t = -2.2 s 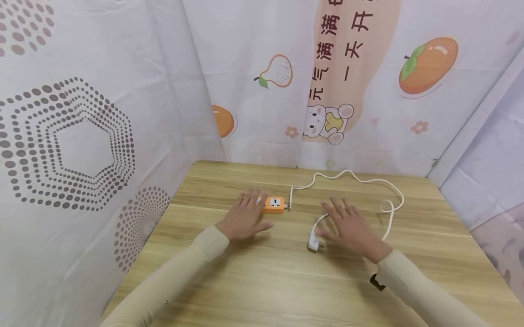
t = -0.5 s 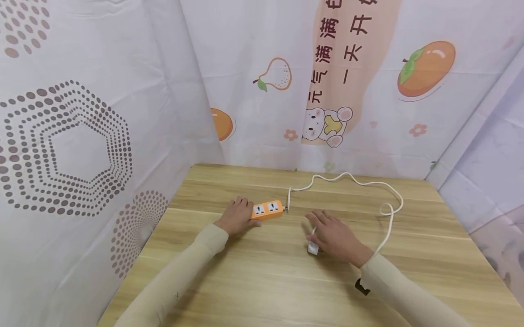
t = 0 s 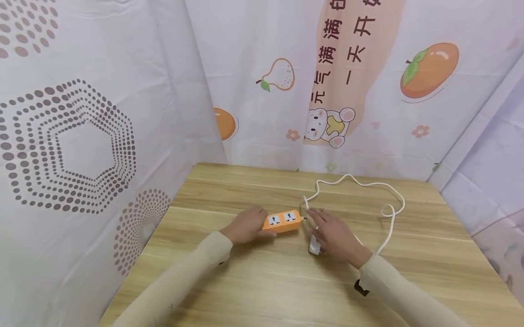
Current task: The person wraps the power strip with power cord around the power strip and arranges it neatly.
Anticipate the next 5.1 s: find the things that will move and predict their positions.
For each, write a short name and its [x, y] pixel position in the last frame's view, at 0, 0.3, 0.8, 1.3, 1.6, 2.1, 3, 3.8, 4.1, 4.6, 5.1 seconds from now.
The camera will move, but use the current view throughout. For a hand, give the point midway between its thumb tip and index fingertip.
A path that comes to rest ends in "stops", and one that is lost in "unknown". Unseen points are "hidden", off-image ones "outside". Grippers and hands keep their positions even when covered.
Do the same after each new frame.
orange power strip with white cord: [280, 221] [286, 223] [287, 223] [282, 229] [287, 236] [286, 213] [277, 221] [289, 239] [289, 235] [288, 221] [281, 211]
left hand: [269, 229] [278, 234] [278, 234] [279, 237] [282, 245] [280, 223] [271, 230] [286, 246] [286, 241] [283, 227] [277, 221]
right hand: [308, 221] [311, 211] [309, 214] [305, 215] [303, 224] [300, 234] [305, 232] [306, 225] [308, 229] [304, 224] [301, 232]

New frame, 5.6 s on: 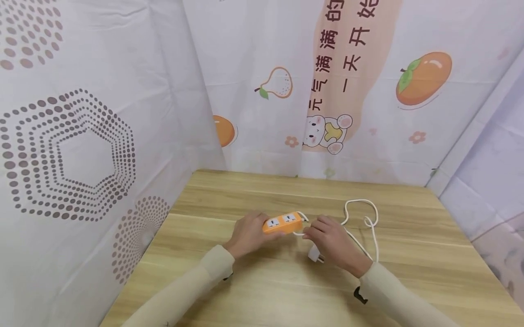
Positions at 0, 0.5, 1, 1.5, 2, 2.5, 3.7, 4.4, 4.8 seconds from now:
orange power strip with white cord: [280, 223] [286, 241] [289, 233] [289, 226] [288, 215] [282, 210] [278, 215] [281, 230] [287, 242]
left hand: [275, 232] [281, 249] [286, 239] [286, 232] [284, 222] [279, 217] [274, 224] [276, 239] [281, 248]
right hand: [303, 237] [303, 228] [309, 226] [312, 231] [305, 229] [302, 228] [299, 234] stops

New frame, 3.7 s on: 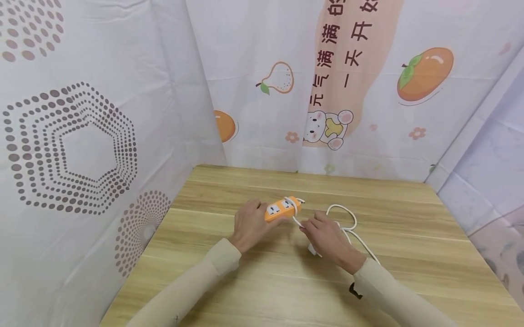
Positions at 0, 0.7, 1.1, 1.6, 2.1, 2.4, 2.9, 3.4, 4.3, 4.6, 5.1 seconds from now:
orange power strip with white cord: [279, 210] [282, 224] [288, 236] [293, 240] [295, 227] [294, 227] [296, 220] [289, 208] [271, 200] [272, 206] [278, 227]
left hand: [275, 219] [277, 233] [282, 243] [289, 248] [295, 233] [296, 232] [296, 223] [290, 213] [267, 207] [268, 215] [272, 233]
right hand: [300, 228] [306, 228] [303, 229] [301, 228] [299, 220] [298, 220] [311, 216] [307, 226] [305, 226] [303, 227] [300, 230]

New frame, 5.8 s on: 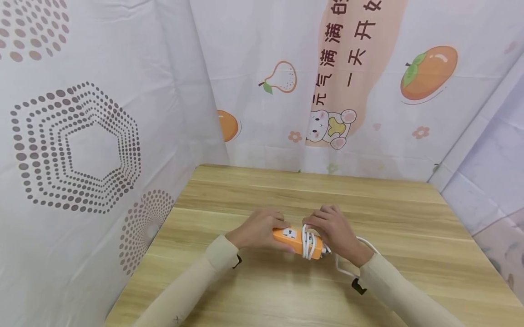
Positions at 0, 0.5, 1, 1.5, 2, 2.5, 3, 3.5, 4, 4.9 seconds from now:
orange power strip with white cord: [296, 240] [296, 233] [296, 221] [295, 208] [289, 206] [281, 205] [279, 205] [286, 226] [297, 235] [299, 243]
left hand: [291, 245] [294, 236] [293, 222] [294, 213] [285, 211] [277, 215] [273, 214] [278, 232] [289, 241] [296, 248]

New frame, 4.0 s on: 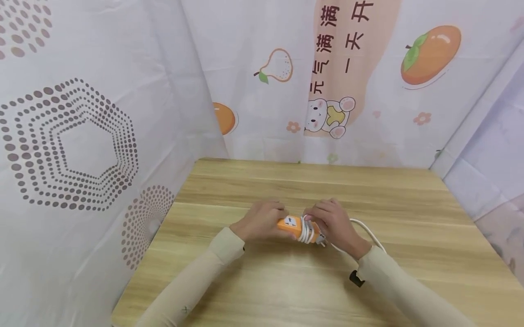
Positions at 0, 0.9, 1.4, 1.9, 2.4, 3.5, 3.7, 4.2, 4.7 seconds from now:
orange power strip with white cord: [296, 227] [298, 234] [299, 231] [299, 215] [295, 201] [288, 201] [290, 202] [293, 213] [299, 235]
left hand: [288, 233] [295, 239] [298, 234] [297, 218] [294, 206] [284, 208] [285, 208] [287, 220] [293, 242]

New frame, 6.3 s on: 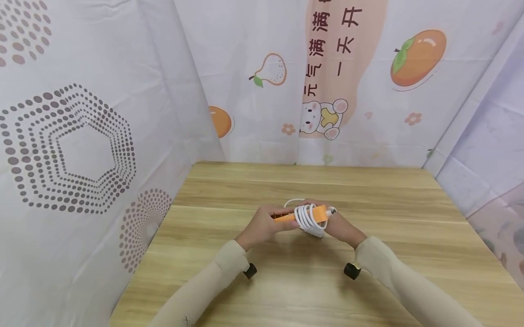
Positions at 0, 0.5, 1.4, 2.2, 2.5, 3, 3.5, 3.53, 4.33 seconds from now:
orange power strip with white cord: [298, 216] [296, 211] [282, 194] [287, 201] [289, 211] [298, 226] [303, 230] [303, 230] [307, 226]
left hand: [298, 220] [294, 208] [281, 201] [282, 206] [284, 215] [294, 230] [299, 233] [299, 234] [305, 235]

